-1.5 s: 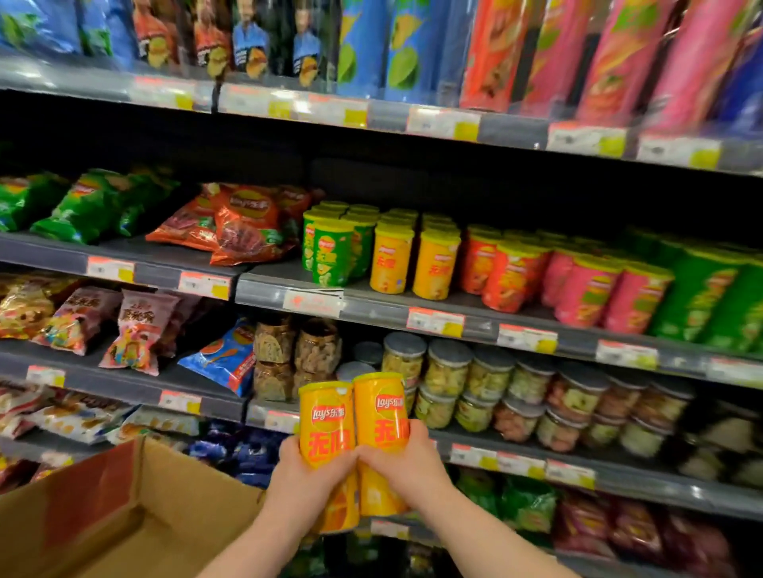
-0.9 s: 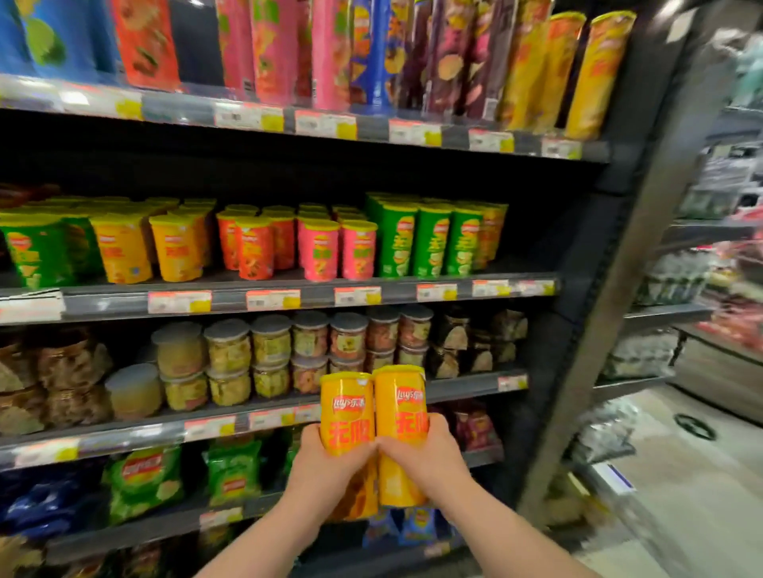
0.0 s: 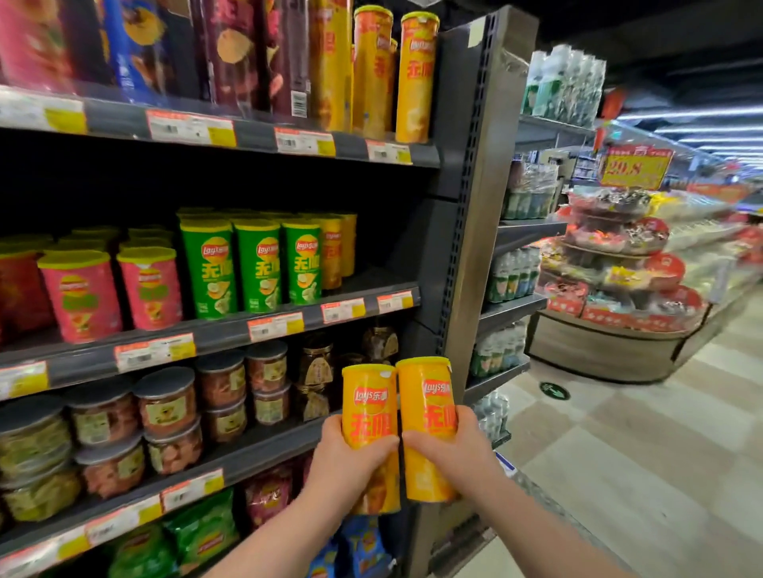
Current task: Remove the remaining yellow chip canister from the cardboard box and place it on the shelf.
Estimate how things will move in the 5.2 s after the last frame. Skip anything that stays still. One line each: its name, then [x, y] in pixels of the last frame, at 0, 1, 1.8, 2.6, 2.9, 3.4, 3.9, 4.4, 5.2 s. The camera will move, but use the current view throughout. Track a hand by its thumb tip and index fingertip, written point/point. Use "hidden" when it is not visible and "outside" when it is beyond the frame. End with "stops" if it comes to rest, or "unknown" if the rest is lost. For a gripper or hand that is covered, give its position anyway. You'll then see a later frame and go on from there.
yellow Lay's chip canister: [428, 429] [388, 275] [355, 257] [356, 248] [358, 249] [355, 249] [371, 236] stops
yellow Lay's chip canister: [371, 437] [332, 310] [352, 275] [352, 273] [349, 275] [342, 273] [367, 259] [377, 237] [361, 246]
left hand: [396, 431]/[356, 414] [345, 321]/[318, 310] [354, 292]/[320, 288] [357, 292]/[318, 286] [349, 289]/[316, 286] [348, 285]/[305, 281] [370, 273]/[343, 265] [378, 273]/[350, 256] [353, 320]/[342, 310]
right hand: [403, 430]/[441, 406] [372, 271]/[397, 259] [353, 273]/[368, 247] [355, 251]/[377, 223] [333, 244]/[325, 204] [333, 238]/[318, 205] [351, 226]/[348, 222] [365, 240]/[371, 216] [352, 269]/[357, 249]

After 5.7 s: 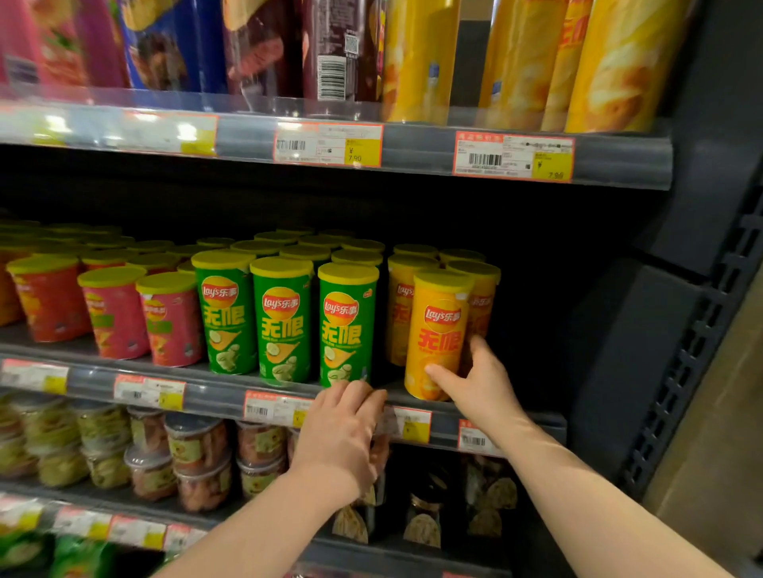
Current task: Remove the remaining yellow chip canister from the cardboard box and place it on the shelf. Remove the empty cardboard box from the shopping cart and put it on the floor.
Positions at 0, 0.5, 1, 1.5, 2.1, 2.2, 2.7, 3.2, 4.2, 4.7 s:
left hand: [386, 460]/[380, 405] [376, 460]/[377, 393] outside/[206, 528] outside unknown
right hand: [424, 364]/[450, 332] [443, 408]/[460, 353] [275, 567]/[281, 503] outside outside outside outside outside outside outside

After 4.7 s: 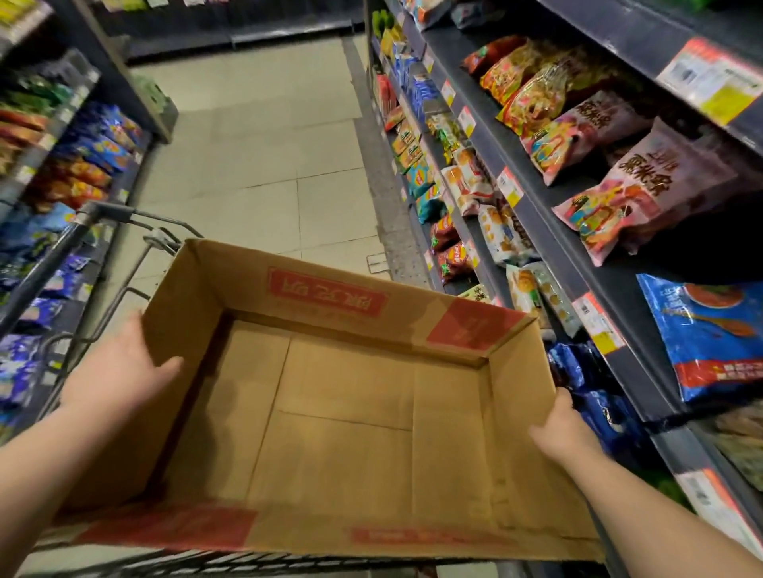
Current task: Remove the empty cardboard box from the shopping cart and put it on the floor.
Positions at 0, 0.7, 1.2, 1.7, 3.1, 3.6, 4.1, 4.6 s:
open cardboard box with red print: [340, 405] [344, 392] [328, 403] outside hidden hidden hidden hidden
left hand: [181, 362]/[134, 310] [165, 334]/[116, 298] [72, 294]/[35, 254] [105, 366]/[97, 294] unknown
right hand: [532, 427]/[563, 391] [551, 407]/[584, 394] [671, 466]/outside unknown

